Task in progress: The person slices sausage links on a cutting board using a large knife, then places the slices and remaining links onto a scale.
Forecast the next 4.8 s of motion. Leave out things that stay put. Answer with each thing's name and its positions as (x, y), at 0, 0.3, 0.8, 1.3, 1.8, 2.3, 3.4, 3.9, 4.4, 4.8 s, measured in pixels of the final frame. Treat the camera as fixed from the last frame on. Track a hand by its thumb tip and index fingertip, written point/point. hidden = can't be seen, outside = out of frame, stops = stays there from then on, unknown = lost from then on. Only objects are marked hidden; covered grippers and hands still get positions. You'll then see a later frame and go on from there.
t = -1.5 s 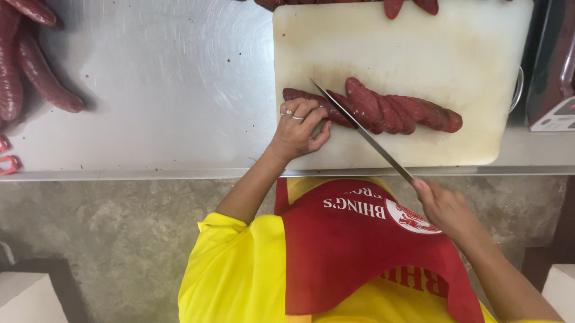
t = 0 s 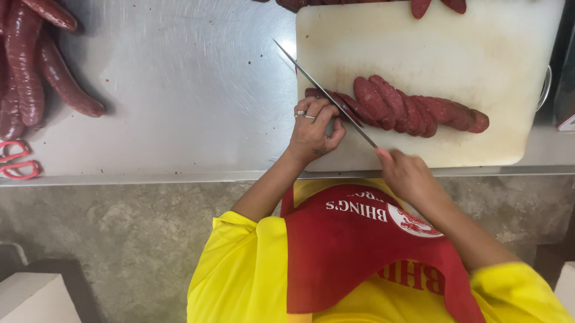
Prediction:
large kitchen knife: (346, 114) (323, 101) (425, 134) (344, 128) outside outside (510, 69) (533, 76) (438, 16) (433, 15)
sliced red sausage: (395, 108) (379, 104) (331, 99) (309, 88) hidden hidden hidden hidden hidden hidden
left hand: (335, 120)/(336, 110) (318, 119)/(318, 111) (290, 78)/(279, 59) (322, 90)/(280, 62) outside (413, 105)/(425, 99) unknown
right hand: (379, 154)/(390, 162) (361, 133)/(368, 149) (443, 175)/(421, 203) (372, 139)/(366, 175) outside (529, 149)/(469, 152) (496, 160)/(447, 173) (498, 166)/(454, 172) (415, 113)/(384, 121) (407, 103)/(378, 118)

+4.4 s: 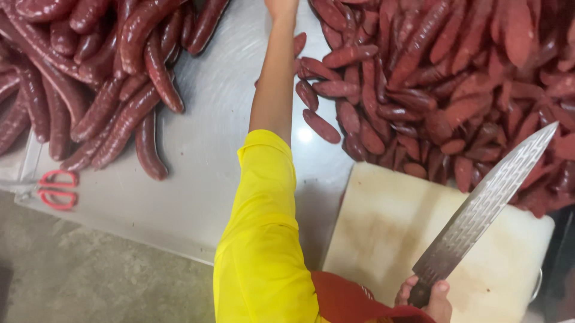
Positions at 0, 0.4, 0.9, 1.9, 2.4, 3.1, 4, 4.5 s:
large kitchen knife: (472, 218) (466, 214) (511, 252) outside (361, 245) (358, 248) (367, 252) (405, 322)
long red sausage link: hidden hidden (333, 98) (350, 253) stops
left hand: (306, 8)/(293, 1) (313, 39)/(302, 35) (350, 112)/(338, 95) (382, 284)/(382, 280) (380, 283)/(380, 279) (377, 284)/(377, 278) (374, 281)/(373, 277) (374, 280)/(375, 273)
right hand: (449, 285)/(416, 279) (442, 273)/(411, 273) (485, 318)/(455, 310) outside (401, 291)/(407, 300) (395, 293)/(404, 304) (410, 299)/(412, 309) outside

